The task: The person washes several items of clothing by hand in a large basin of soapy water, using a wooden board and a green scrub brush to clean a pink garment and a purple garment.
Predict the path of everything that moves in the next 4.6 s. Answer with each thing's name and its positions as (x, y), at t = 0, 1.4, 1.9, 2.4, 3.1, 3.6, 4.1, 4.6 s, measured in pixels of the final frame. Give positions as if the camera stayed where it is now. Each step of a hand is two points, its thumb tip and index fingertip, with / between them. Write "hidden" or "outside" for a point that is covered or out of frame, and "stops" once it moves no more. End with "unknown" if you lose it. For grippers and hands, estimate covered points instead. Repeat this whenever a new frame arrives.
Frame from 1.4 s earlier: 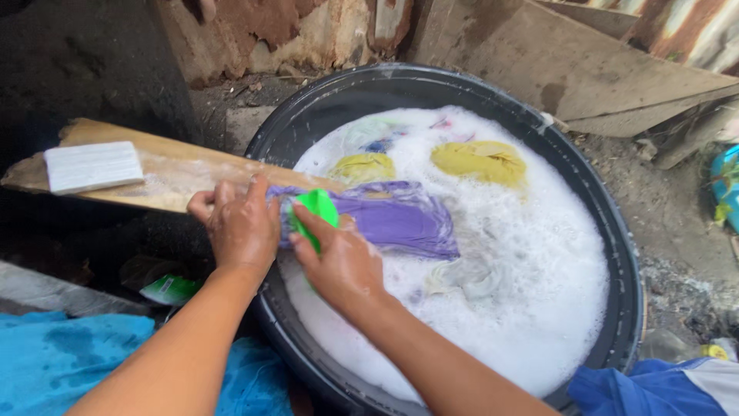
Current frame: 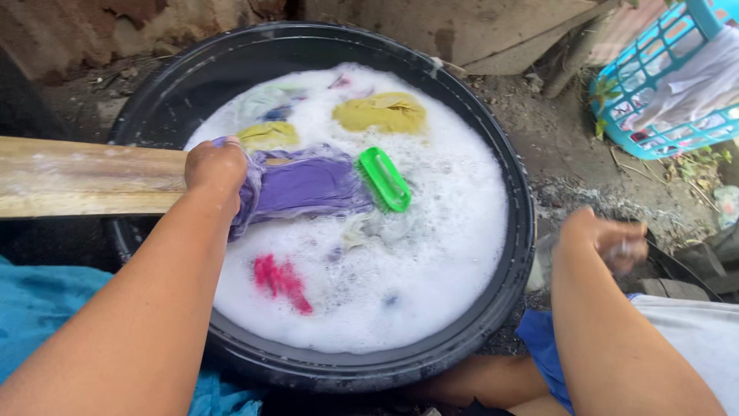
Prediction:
purple garment: (298, 187) (291, 188) (285, 183) (289, 181) (281, 190) (291, 189) (296, 190) (278, 192)
clear glass bottle with yellow cap: (547, 261) (484, 105) (308, 271) (291, 274) (314, 294) (615, 130) (564, 242) (571, 244)
left hand: (241, 139)/(228, 148) (255, 163)/(256, 170) (219, 164)/(220, 174) (221, 167)/(219, 173) (215, 166)/(209, 177) (224, 170)/(220, 178) (229, 172)/(219, 176) (4, 177)/outside
right hand: (591, 210)/(642, 224) (532, 68)/(539, 41) (284, 210)/(297, 200) (260, 208)/(276, 197) (287, 229)/(299, 213) (615, 107)/(685, 86) (554, 234)/(586, 245) (482, 180)/(475, 183)

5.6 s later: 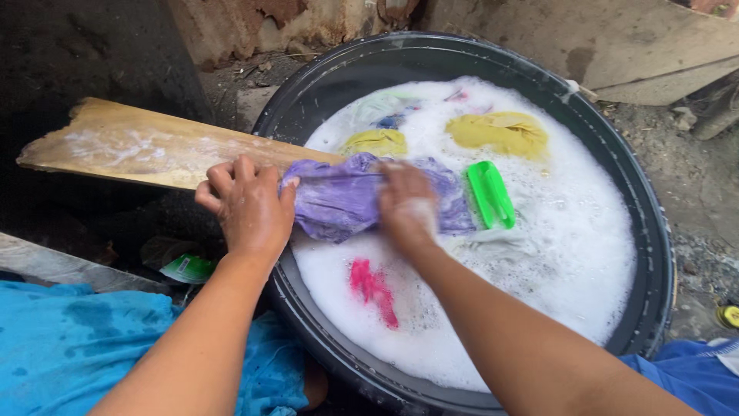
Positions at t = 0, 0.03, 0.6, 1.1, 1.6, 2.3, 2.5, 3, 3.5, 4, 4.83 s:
purple garment: (364, 199) (366, 199) (352, 202) (389, 198) (352, 198) (361, 131) (389, 183) (411, 238) (403, 172) (428, 99) (397, 204)
green scrub brush: (491, 194) (491, 194) (491, 194) (491, 194) (491, 194) (491, 194) (491, 194) (491, 194) (491, 194) (491, 194) (501, 206)
white soap bar: hidden hidden (373, 184) (329, 202) (376, 194) (173, 154) stops
left hand: (295, 187)/(277, 182) (295, 188)/(277, 183) (294, 194)/(278, 185) (286, 193)/(271, 183) (280, 194)/(264, 183) (296, 73)/(316, 73) (381, 135)/(402, 142) (414, 138)/(427, 141) (386, 60)/(427, 99) outside (333, 165)/(328, 168)
right hand: (381, 188)/(386, 160) (386, 186)/(394, 158) (357, 174)/(389, 159) (317, 204)/(329, 184) (368, 194)/(377, 180) (435, 136)/(440, 143) (427, 95)/(417, 122) (399, 112)/(406, 106) (397, 188)/(413, 145) (538, 103)/(537, 79) (484, 233)/(490, 195)

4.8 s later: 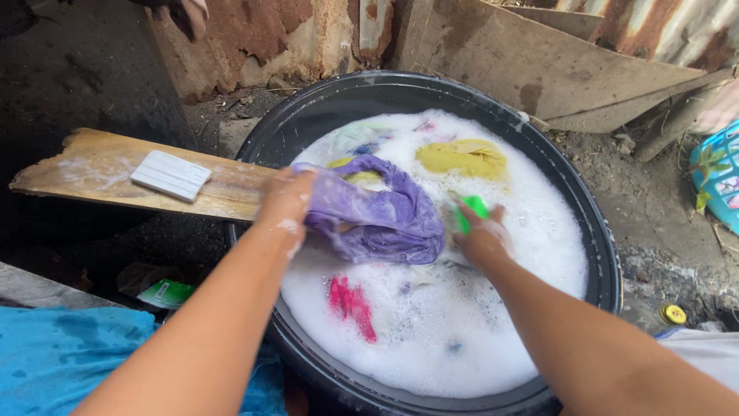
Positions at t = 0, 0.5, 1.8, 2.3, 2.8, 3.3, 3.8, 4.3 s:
purple garment: (375, 214) (345, 212) (359, 211) (334, 205) (370, 103) (381, 207) (333, 205) (331, 209)
green scrub brush: (471, 214) (345, 187) (303, 209) (361, 191) (487, 120) (505, 254) (346, 193) (404, 195)
left hand: (315, 179)/(310, 182) (277, 207)/(260, 193) (263, 213)/(254, 196) (268, 205)/(256, 190) (342, 62)/(328, 54) (321, 178)/(313, 181) (277, 188)/(264, 175) (274, 195)/(260, 177)
right hand: (457, 238)/(461, 203) (339, 216)/(339, 195) (331, 215)/(337, 192) (349, 208)/(354, 184) (474, 120)/(474, 127) (480, 254)/(525, 270) (348, 218)/(356, 189) (383, 201)/(390, 183)

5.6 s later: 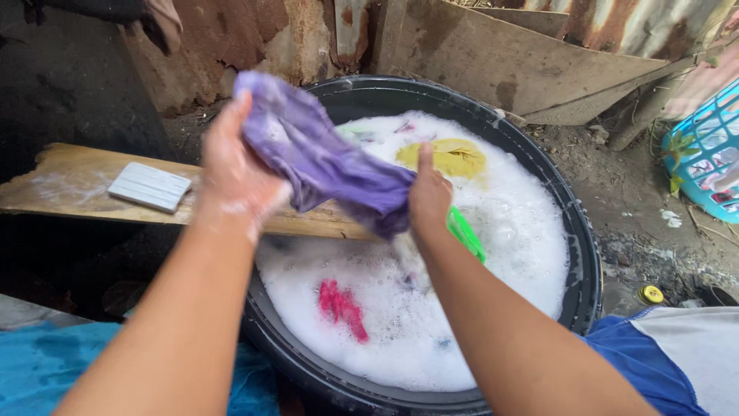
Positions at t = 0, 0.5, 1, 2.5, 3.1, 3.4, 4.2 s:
purple garment: (326, 156) (346, 264) (347, 190) (365, 190) (349, 196) stops
green scrub brush: (465, 235) (465, 235) (465, 235) (335, 193) (300, 205) (270, 204) (400, 203)
left hand: (281, 106)/(311, 109) (348, 167)/(365, 175) (323, 75)/(323, 113) (262, 219)/(244, 208) (245, 216)/(222, 216) (246, 218)/(225, 216) (298, 215)/(272, 197)
right hand: (413, 140)/(404, 180) (335, 143)/(337, 121) (350, 228)/(364, 198) (321, 219)/(345, 184) (297, 238)/(303, 206) (291, 235)/(294, 201) (398, 204)/(455, 190)

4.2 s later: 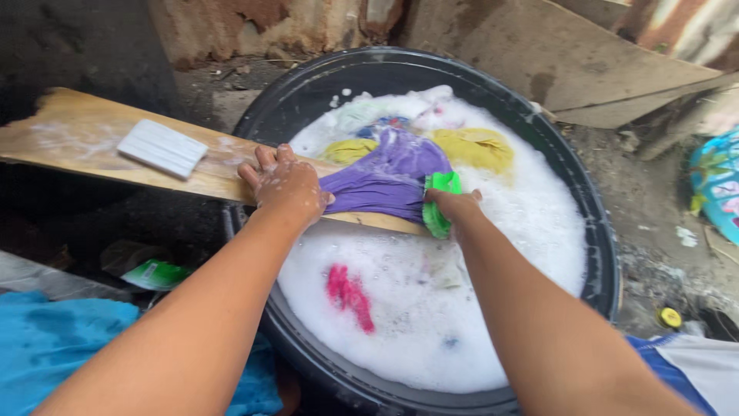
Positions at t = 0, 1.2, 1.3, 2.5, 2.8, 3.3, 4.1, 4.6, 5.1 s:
purple garment: (387, 183) (383, 210) (379, 212) (332, 215) (346, 225) (433, 167) (363, 213) (334, 196) (334, 204)
green scrub brush: (440, 201) (332, 160) (284, 175) (376, 164) (420, 197) (480, 179) (526, 233) (454, 214) (412, 195)
left hand: (328, 201)/(302, 178) (254, 191)/(245, 194) (261, 191)/(253, 189) (269, 190)/(259, 189) (291, 197)/(276, 186) (479, 98)/(475, 138) (304, 179)/(301, 175) (259, 158)/(245, 160) (264, 194)/(249, 188)
right hand: (429, 199)/(490, 190) (316, 192)/(322, 167) (301, 202)/(304, 175) (359, 182)/(370, 163) (409, 174)/(412, 161) (413, 226)/(439, 190) (465, 229)/(496, 206) (426, 224)/(422, 194) (371, 191)/(390, 163)

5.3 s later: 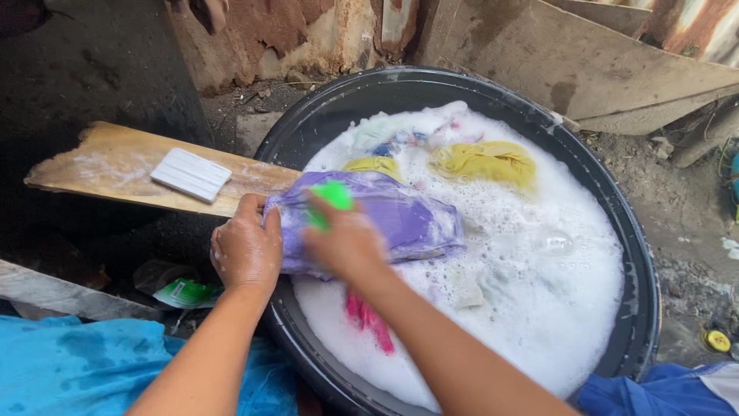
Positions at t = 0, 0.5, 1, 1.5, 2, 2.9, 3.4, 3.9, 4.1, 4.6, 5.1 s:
purple garment: (375, 222) (356, 221) (331, 199) (325, 210) (351, 219) (434, 218) (408, 224) (442, 175) (453, 147) (418, 125) (351, 226)
green scrub brush: (329, 202) (423, 209) (389, 213) (437, 203) (461, 223) (488, 130) (464, 178) (505, 210) (499, 214) (596, 125) (408, 200)
left hand: (274, 206)/(265, 205) (293, 201)/(281, 202) (244, 138)/(249, 150) (267, 183)/(256, 180) (299, 173)/(288, 168) (445, 126)/(431, 136) (363, 213)/(354, 197) (462, 98)/(469, 110) (514, 75)/(499, 70) (386, 15)/(395, 47) (311, 204)/(302, 207)
right hand: (334, 225)/(343, 191) (397, 215)/(405, 195) (362, 235)/(369, 204) (399, 204)/(413, 183) (454, 190)/(462, 182) (513, 126)/(477, 106) (450, 180)/(468, 142) (497, 198)/(528, 175) (474, 212)/(486, 175) (524, 156)/(564, 125) (398, 222)/(416, 190)

